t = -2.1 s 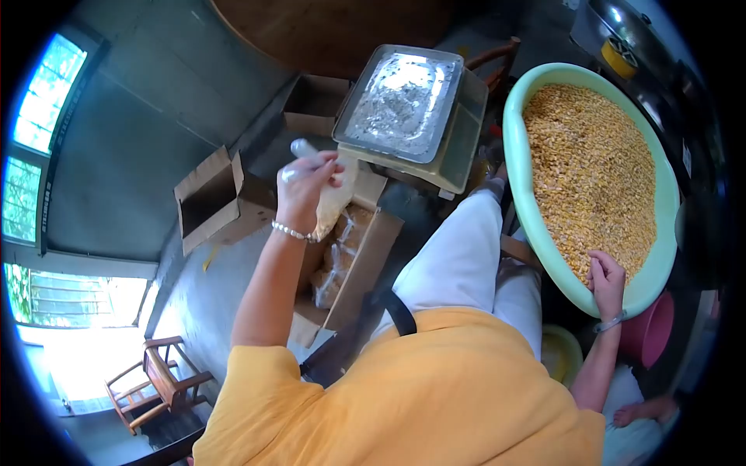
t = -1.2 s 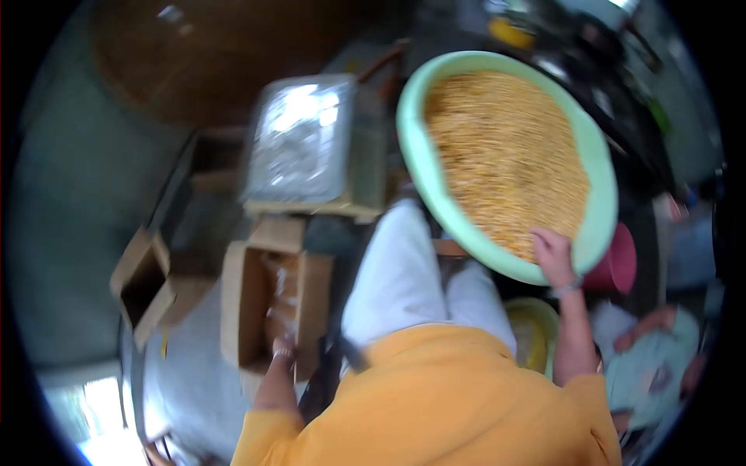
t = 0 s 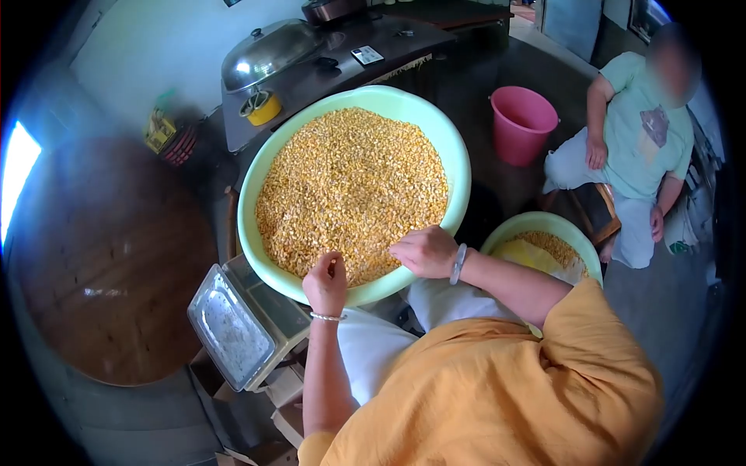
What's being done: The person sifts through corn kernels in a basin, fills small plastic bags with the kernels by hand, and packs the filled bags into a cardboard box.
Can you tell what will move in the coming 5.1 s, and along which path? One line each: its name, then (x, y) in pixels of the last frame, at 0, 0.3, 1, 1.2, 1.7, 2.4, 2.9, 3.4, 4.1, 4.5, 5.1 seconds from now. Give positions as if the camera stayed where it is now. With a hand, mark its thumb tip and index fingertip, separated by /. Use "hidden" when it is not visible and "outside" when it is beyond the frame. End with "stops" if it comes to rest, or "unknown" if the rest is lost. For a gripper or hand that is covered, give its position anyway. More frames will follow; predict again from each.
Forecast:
left hand: (338, 260)/(338, 257) (332, 258)/(331, 256) (331, 259)/(330, 256) (331, 260)/(330, 256) (331, 259)/(329, 256) (325, 260)/(322, 256) (309, 203)/(301, 189) (382, 188)/(368, 187) (309, 212)/(301, 193) (311, 202)/(299, 201) (382, 250)/(374, 223)
right hand: (403, 254)/(406, 256) (402, 256)/(409, 257) (401, 255)/(405, 257) (402, 255)/(406, 256) (402, 255)/(407, 256) (398, 252)/(397, 251) (402, 255)/(401, 250) (402, 258)/(393, 250) (400, 257)/(395, 253) (398, 246)/(392, 242) (404, 253)/(408, 254)

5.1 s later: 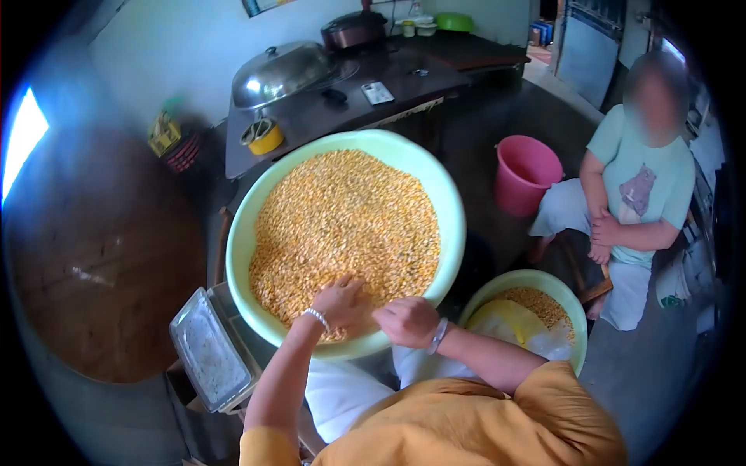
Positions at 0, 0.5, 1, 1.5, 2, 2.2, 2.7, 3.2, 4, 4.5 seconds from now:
left hand: (365, 309)/(361, 280) (324, 316)/(316, 304) (310, 311)/(306, 303) (305, 313)/(302, 305) (310, 309)/(305, 302) (314, 311)/(310, 305) stops
right hand: (384, 320)/(389, 322) (559, 178)/(564, 165) (343, 256)/(340, 251) (334, 237)/(339, 239) (373, 242)/(361, 227) (416, 118)/(417, 88) (543, 310)/(536, 313) (484, 346)/(490, 334) (510, 333)/(505, 323) (488, 349)/(486, 348)

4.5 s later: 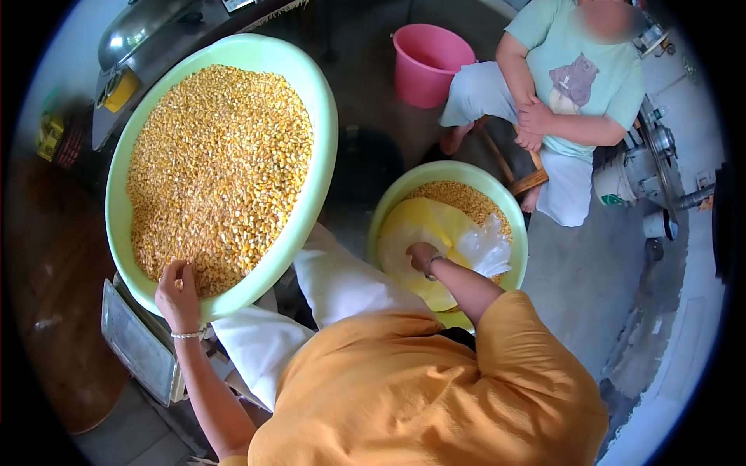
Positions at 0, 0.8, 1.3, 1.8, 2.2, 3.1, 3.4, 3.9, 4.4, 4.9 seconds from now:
open clear plastic bag: (399, 256) (403, 247) (409, 199) (275, 198) (205, 224) (238, 271) (213, 241) (177, 243) (174, 238) (175, 252)
left hand: (185, 267)/(184, 264) (185, 268)/(182, 265) (174, 273)/(173, 269) (292, 242)/(287, 231) (186, 233)/(201, 231) (226, 264)/(193, 227) (185, 243)/(187, 243) (145, 241)/(140, 234) (202, 261)/(182, 244) (153, 264)/(130, 253)
right hand: (412, 257)/(409, 256) (417, 224)/(412, 227) (422, 150)/(416, 148) (281, 148)/(276, 136) (236, 237)/(200, 189) (216, 244)/(215, 238) (200, 213)/(178, 190) (208, 256)/(213, 251) (203, 250)/(181, 235) (213, 250)/(184, 227)

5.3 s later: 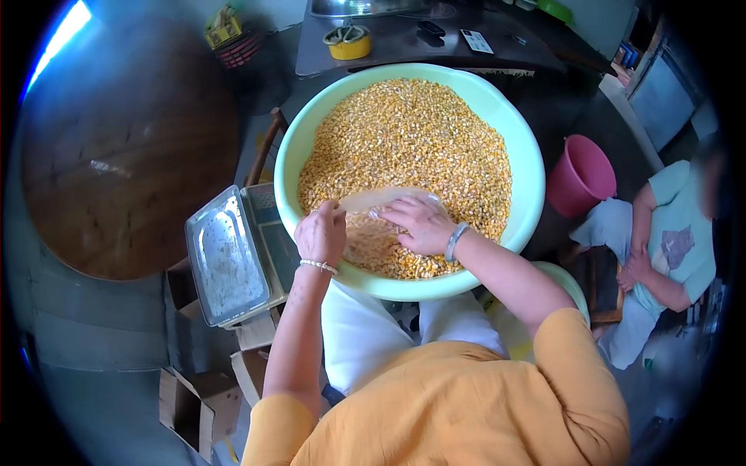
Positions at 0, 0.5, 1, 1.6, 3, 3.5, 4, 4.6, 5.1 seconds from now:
open clear plastic bag: (373, 221) (394, 211) (396, 219) (396, 217) (377, 224) (386, 217) (399, 221) (394, 221) (389, 225)
left hand: (344, 216)/(334, 203) (357, 217)/(346, 184) (356, 215)/(345, 201) (343, 215)/(342, 201) (346, 218)/(341, 215) (352, 214)/(343, 211) (354, 207)/(347, 216) stops
right hand: (401, 233)/(384, 215) (382, 259)/(369, 239) (437, 166)/(440, 147) (443, 194)/(443, 194) (376, 209)/(367, 202) (412, 248)/(414, 244) (442, 179)/(453, 167) (439, 171)/(445, 180) (379, 203)/(385, 211)

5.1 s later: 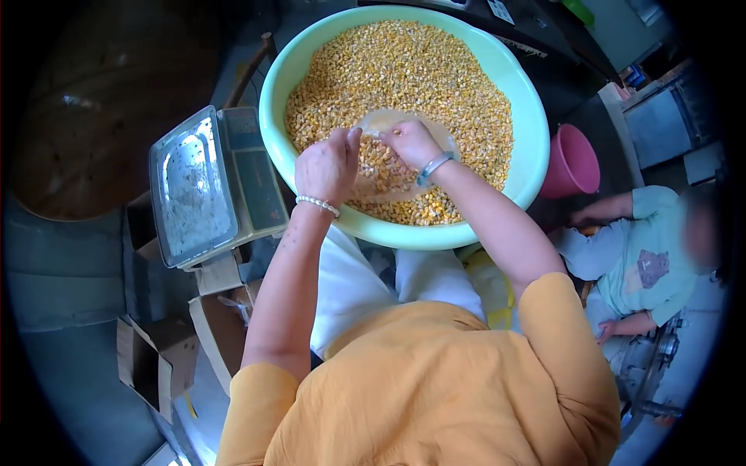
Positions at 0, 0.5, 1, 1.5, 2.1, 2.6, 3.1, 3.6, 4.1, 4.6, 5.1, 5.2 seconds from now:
open clear plastic bag: (390, 161) (398, 158) (403, 155) (392, 157) (371, 171) (392, 154) (391, 151) (406, 151) (405, 154) (399, 156) (385, 157) (390, 150)
left hand: (357, 132)/(344, 147) (360, 134)/(349, 146) (362, 144)/(355, 139) (348, 140)/(345, 134) (341, 137)/(339, 127) (350, 139)/(345, 133) (366, 144)/(353, 139) (367, 144)/(354, 144) (366, 139)/(354, 146) (359, 137)/(351, 144) stops
right hand: (380, 137)/(384, 147) (431, 205)/(421, 209) (457, 125)/(466, 118) (446, 126)/(451, 132) (352, 130)/(351, 140) (441, 168)/(431, 168) (432, 193)/(424, 195) (444, 128)/(442, 122) (439, 130)/(441, 135) (456, 93)/(456, 109) (395, 127)/(390, 129) (414, 129)/(410, 124)

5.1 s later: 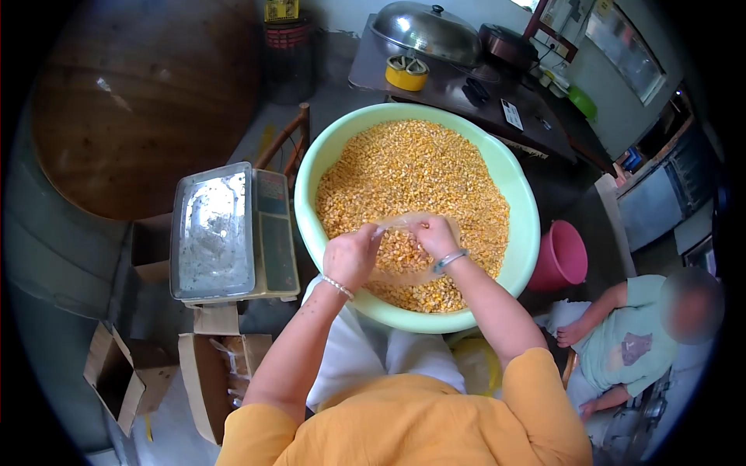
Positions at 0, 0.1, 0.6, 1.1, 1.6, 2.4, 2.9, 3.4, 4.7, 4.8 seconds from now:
open clear plastic bag: (400, 250) (405, 246) (416, 253) (417, 253) (417, 247) (413, 243) (404, 251) (420, 248) (417, 246) (417, 243)
right hand: (411, 225)/(406, 226) (426, 229)/(424, 224) (434, 295)/(432, 293) (456, 234)/(457, 233) (444, 237)/(447, 244) (391, 233)/(388, 240) (434, 240)/(419, 229) (437, 256)/(425, 247) (445, 231)/(449, 242) (442, 232)/(451, 239)

